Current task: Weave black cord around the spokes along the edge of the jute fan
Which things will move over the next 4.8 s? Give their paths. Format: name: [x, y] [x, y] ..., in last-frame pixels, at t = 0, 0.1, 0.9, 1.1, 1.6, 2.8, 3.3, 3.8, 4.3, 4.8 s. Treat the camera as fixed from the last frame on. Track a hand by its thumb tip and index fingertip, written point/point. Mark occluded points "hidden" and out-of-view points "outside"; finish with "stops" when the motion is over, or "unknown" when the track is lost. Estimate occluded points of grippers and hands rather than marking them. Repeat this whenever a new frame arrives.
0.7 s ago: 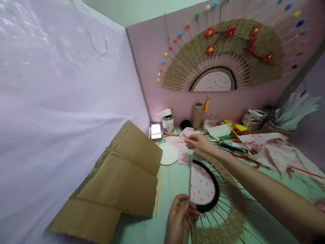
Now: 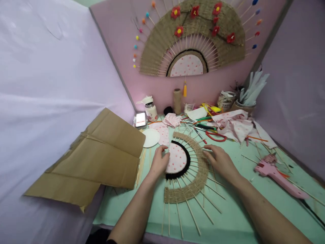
woven jute fan with bare spokes: [189, 163] [190, 163] [188, 173] [186, 171] [181, 164] [185, 174] [186, 178] stops
left hand: [169, 154]/[168, 148] [168, 154]/[168, 148] [174, 153]/[173, 151] [171, 152]/[171, 148] [167, 145]/[172, 146] [170, 149]/[173, 151] [166, 127]/[176, 126] [164, 128]/[170, 127] [154, 128]/[160, 128] [175, 131]/[179, 134]
right hand: [205, 151]/[204, 148] [206, 153]/[205, 149] [200, 159]/[198, 155] [206, 152]/[204, 150] [213, 129]/[209, 133] [191, 131]/[188, 130] [188, 133]/[185, 135] [186, 135]/[184, 137] [188, 137]/[189, 139] [196, 130]/[201, 134]

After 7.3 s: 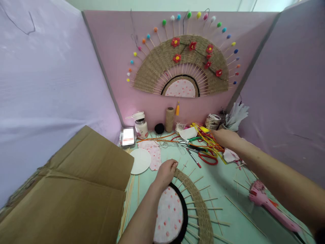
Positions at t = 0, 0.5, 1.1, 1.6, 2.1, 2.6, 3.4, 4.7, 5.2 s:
jute twine spool: [170, 119] [169, 122] [177, 113] [205, 107] [242, 112] [188, 117] [170, 120] stops
loose length of jute twine: hidden hidden hidden hidden [152, 118] [118, 162] [130, 172] [181, 142] [195, 133]
left hand: [176, 164]/[179, 165] [178, 165]/[179, 164] [167, 154]/[167, 152] [164, 147]/[155, 138] [143, 123]/[149, 126] [112, 150]/[118, 163] [113, 162]/[123, 165] [175, 159]/[174, 152] [166, 153]/[166, 152]
right hand: [210, 138]/[211, 135] [169, 117]/[168, 110] [178, 115]/[179, 108] [211, 117]/[224, 111] [248, 119]/[275, 112] [192, 118]/[196, 111] [170, 115]/[172, 107] [207, 144]/[203, 146] [232, 140]/[227, 140]

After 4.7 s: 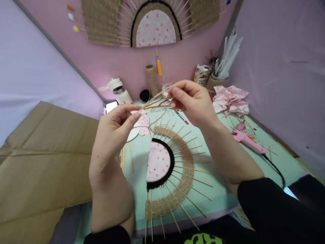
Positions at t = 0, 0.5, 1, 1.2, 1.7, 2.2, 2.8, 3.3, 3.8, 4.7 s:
loose length of jute twine: [155, 99] [170, 85] [165, 103] [161, 103] [164, 87] stops
ball of black cord: [145, 96] [145, 96] [145, 96] [145, 96] [145, 96] [143, 98] [148, 103] [149, 114] [151, 116] [141, 107]
left hand: [140, 114]/[142, 108] [138, 113]/[140, 113] [164, 127]/[169, 125] [157, 117]/[157, 121] [129, 109]/[129, 102] [62, 107]/[67, 103] [125, 105]/[123, 103] [155, 121]/[148, 102] [150, 114]/[152, 109] [133, 100]/[139, 101]
right hand: [174, 88]/[171, 93] [199, 72]/[195, 74] [181, 82]/[175, 88] [167, 93]/[164, 96] [167, 85]/[163, 86] [138, 96]/[138, 94] [147, 110]/[142, 98] [160, 109]/[157, 100] [175, 90]/[177, 92] unknown

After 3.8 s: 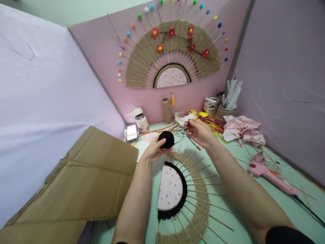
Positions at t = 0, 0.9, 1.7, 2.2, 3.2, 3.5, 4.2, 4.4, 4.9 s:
ball of black cord: [166, 140] [157, 130] [161, 125] stops
left hand: [166, 139]/[168, 134] [152, 125]/[156, 126] [164, 147]/[164, 146] [156, 138]/[155, 140] [169, 142]/[168, 143] [173, 143]/[171, 138] [173, 146]/[172, 148] stops

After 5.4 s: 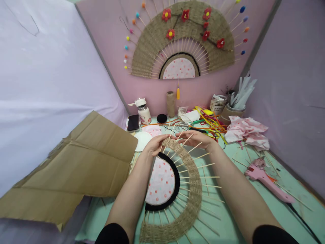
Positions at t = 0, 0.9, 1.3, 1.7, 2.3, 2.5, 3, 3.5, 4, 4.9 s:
woven jute fan with bare spokes: [178, 184] [180, 189] [182, 190] [182, 189] [181, 191] [182, 191] [180, 192] [181, 197] stops
left hand: [169, 135]/[172, 136] [170, 135]/[171, 137] [173, 139]/[174, 137] [173, 139]/[174, 137] [172, 137]/[171, 138] [175, 141]/[172, 139] [170, 140]/[169, 139] [174, 151]/[181, 143] [178, 151]/[179, 145] [180, 155]/[180, 148]
right hand: [186, 135]/[178, 134] [188, 135]/[187, 136] [190, 132]/[188, 135] [191, 128]/[190, 130] [194, 138]/[193, 141] [196, 138]/[196, 140] [192, 139]/[192, 141] [193, 154]/[192, 157] [194, 156]/[194, 159] [197, 158]/[195, 159]

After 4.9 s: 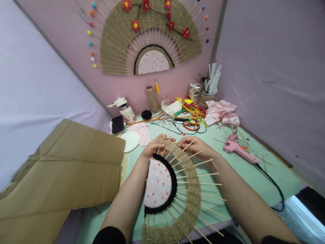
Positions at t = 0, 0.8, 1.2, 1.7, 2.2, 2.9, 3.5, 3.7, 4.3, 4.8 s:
woven jute fan with bare spokes: [175, 185] [172, 186] [168, 192] [171, 188] [171, 190] [147, 153] [172, 165] [174, 166] [172, 164] [172, 164]
pink hot glue gun: [240, 152] [240, 152] [240, 149] [241, 148] [245, 145] [258, 135] outside [308, 182] [265, 189] [257, 187]
left hand: [165, 146]/[165, 139] [163, 147]/[166, 137] [158, 147]/[163, 138] [157, 148]/[162, 140] [156, 148]/[161, 138] [105, 79]/[131, 55] [217, 198]/[225, 193] [225, 217]/[231, 195] [221, 181]/[218, 173] [214, 176]/[214, 178]
right hand: [181, 146]/[179, 146] [200, 131]/[199, 133] [238, 145]/[238, 142] [237, 149]/[241, 147] unknown

